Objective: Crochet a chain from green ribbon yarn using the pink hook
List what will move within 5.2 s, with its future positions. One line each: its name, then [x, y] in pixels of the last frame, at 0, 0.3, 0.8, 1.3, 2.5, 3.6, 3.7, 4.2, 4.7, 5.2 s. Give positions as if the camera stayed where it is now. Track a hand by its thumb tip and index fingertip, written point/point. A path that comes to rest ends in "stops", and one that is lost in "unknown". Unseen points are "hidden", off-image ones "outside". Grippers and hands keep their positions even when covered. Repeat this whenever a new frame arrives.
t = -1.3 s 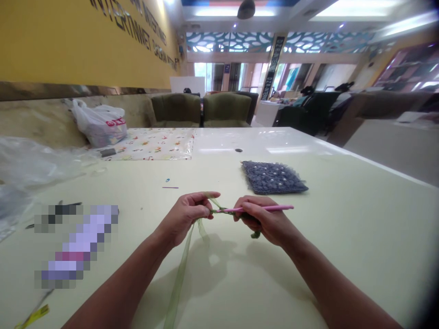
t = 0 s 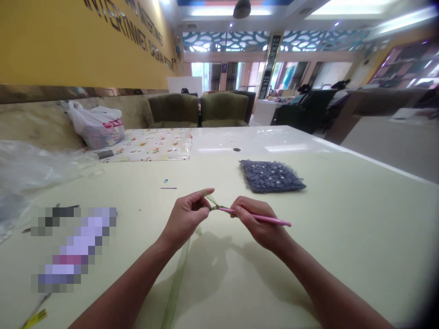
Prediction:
pink crochet hook: [254, 217] [247, 224] [248, 219] [257, 211] [256, 216] [257, 216] [257, 216] [257, 216] [253, 227] [241, 236]
green ribbon yarn with crocheted chain: [218, 208] [219, 210] [224, 211] [231, 214] [233, 221] [235, 219] [235, 219] [233, 219] [224, 219] [225, 216]
left hand: [211, 209]/[215, 191] [217, 212]/[219, 194] [222, 214]/[222, 195] [220, 217]/[224, 197] [215, 216]/[220, 195] [215, 214]/[219, 193] [215, 214]/[219, 193] [215, 214]/[219, 193] [214, 214]/[220, 195] [227, 214]/[219, 194]
right hand: [237, 207]/[236, 221] [231, 210]/[234, 222] [231, 208]/[229, 216] [241, 203]/[233, 215] [239, 210]/[234, 225] [241, 209]/[236, 224] [241, 209]/[236, 224] [240, 208]/[235, 224] [233, 216]/[239, 232] [230, 217]/[234, 230]

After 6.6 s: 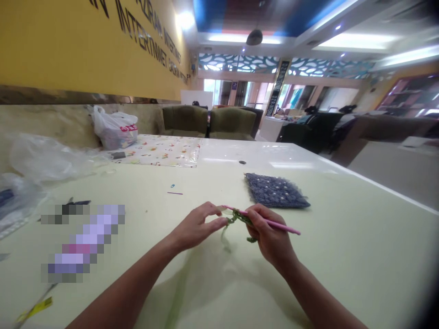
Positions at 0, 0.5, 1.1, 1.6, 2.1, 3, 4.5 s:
pink crochet hook: [262, 219] [254, 229] [242, 247] [253, 241] [258, 229] [263, 218] [398, 218]
green ribbon yarn with crocheted chain: [241, 220] [235, 227] [223, 238] [222, 235] [222, 234] [249, 225] [344, 230]
left hand: [226, 220]/[231, 211] [229, 219]/[221, 195] [231, 224]/[226, 204] [220, 216]/[223, 198] [222, 218]/[226, 200] [227, 224]/[232, 215] [99, 201]/[117, 181]
right hand: [247, 211]/[247, 222] [237, 218]/[238, 230] [229, 225]/[230, 231] [238, 228]/[235, 234] [242, 222]/[244, 235] [251, 207]/[245, 211] [332, 196]/[325, 202]

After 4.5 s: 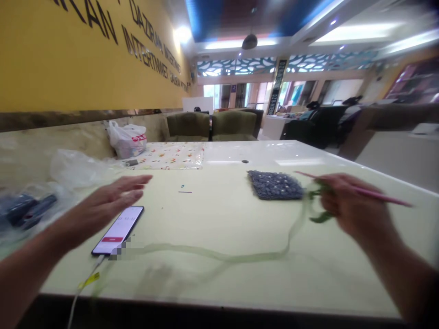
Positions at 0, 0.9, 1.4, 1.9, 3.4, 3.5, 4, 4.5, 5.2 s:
pink crochet hook: [353, 189] [253, 201] [247, 207] [247, 205] [251, 205] [251, 205] [251, 207] [251, 209] [240, 225]
green ribbon yarn with crocheted chain: [320, 203] [240, 206] [235, 210] [232, 215] [225, 220] [225, 220] [225, 222] [225, 224] [228, 213]
left hand: [141, 189]/[148, 177] [224, 198]/[232, 202] [230, 206]/[226, 192] [222, 210]/[229, 199] [220, 207]/[227, 198] [220, 207]/[227, 198] [221, 208]/[226, 198] [222, 207]/[226, 198] [229, 207]/[229, 199]
right hand: [308, 178]/[306, 185] [240, 193]/[238, 199] [235, 201]/[231, 204] [239, 201]/[233, 212] [240, 201]/[231, 210] [240, 201]/[231, 211] [240, 204]/[231, 211] [239, 206]/[230, 213] [231, 211]/[232, 219]

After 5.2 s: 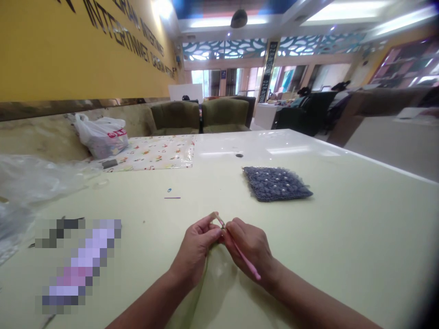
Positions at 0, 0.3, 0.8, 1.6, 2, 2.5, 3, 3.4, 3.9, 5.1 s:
pink crochet hook: [239, 250] [243, 251] [244, 249] [251, 221] [246, 226] [250, 218] [240, 233] [240, 248] [242, 254] [247, 235]
green ribbon yarn with crocheted chain: [222, 233] [223, 244] [221, 243] [221, 252] [218, 223] [244, 234] [236, 253] [230, 267] [226, 262] [232, 244]
left hand: [223, 228]/[223, 212] [221, 229]/[223, 211] [223, 233]/[226, 214] [212, 221]/[214, 203] [218, 225]/[221, 209] [217, 223]/[218, 212] [223, 228]/[207, 196] [224, 231]/[213, 205] [222, 234]/[224, 213] [221, 226]/[231, 220]
right hand: [226, 231]/[228, 241] [228, 235]/[226, 238] [229, 237]/[225, 238] [238, 213]/[230, 222] [235, 218]/[230, 229] [240, 210]/[241, 225] [228, 225]/[229, 240] [224, 232]/[225, 238] [228, 236]/[224, 241] [229, 224]/[223, 223]

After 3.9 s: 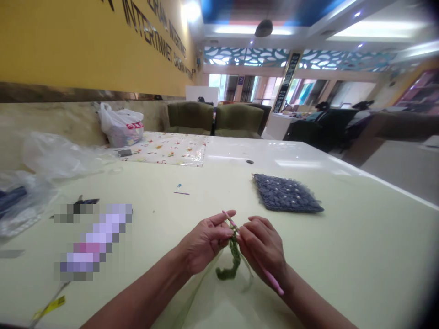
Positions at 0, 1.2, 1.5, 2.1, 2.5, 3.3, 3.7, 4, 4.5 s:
pink crochet hook: [252, 253] [257, 236] [259, 235] [263, 233] [261, 235] [260, 241] [260, 242] [264, 230] [266, 229]
green ribbon yarn with crocheted chain: [235, 259] [243, 243] [246, 242] [248, 239] [246, 239] [239, 240] [235, 240] [251, 241] [235, 253]
left hand: [235, 232]/[236, 212] [234, 224]/[243, 220] [229, 218]/[237, 220] [231, 232]/[237, 214] [233, 224]/[241, 227] [237, 235]/[241, 233] [238, 235]/[242, 228] [234, 236]/[234, 210] [224, 232]/[231, 210]
right hand: [240, 235]/[235, 239] [241, 224]/[234, 223] [242, 225]/[235, 228] [245, 224]/[239, 231] [245, 227]/[236, 231] [242, 233]/[232, 234] [241, 233]/[234, 237] [248, 221]/[244, 233] [253, 222]/[241, 236]

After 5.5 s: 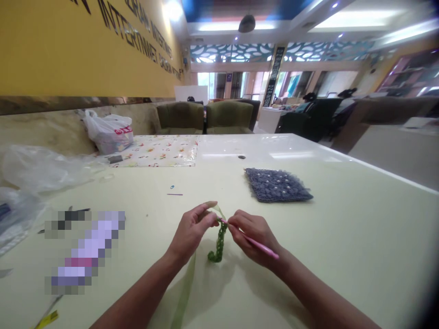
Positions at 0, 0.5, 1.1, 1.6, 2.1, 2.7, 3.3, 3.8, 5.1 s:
pink crochet hook: [248, 239] [238, 246] [237, 247] [251, 242] [249, 222] [239, 224] [245, 227] [242, 241] [257, 230]
green ribbon yarn with crocheted chain: [220, 245] [219, 246] [220, 245] [228, 251] [225, 235] [223, 246] [232, 251] [237, 254] [216, 243]
left hand: [218, 214]/[220, 203] [219, 220]/[219, 206] [226, 227]/[220, 205] [219, 226]/[221, 204] [221, 222]/[220, 202] [223, 225]/[217, 201] [227, 225]/[224, 206] [228, 226]/[224, 209] [211, 220]/[211, 196]
right hand: [232, 227]/[229, 233] [226, 230]/[227, 238] [227, 226]/[230, 238] [233, 230]/[223, 228] [236, 216]/[228, 225] [230, 216]/[229, 232] [231, 219]/[234, 234] [227, 228]/[230, 233] [242, 222]/[238, 237]

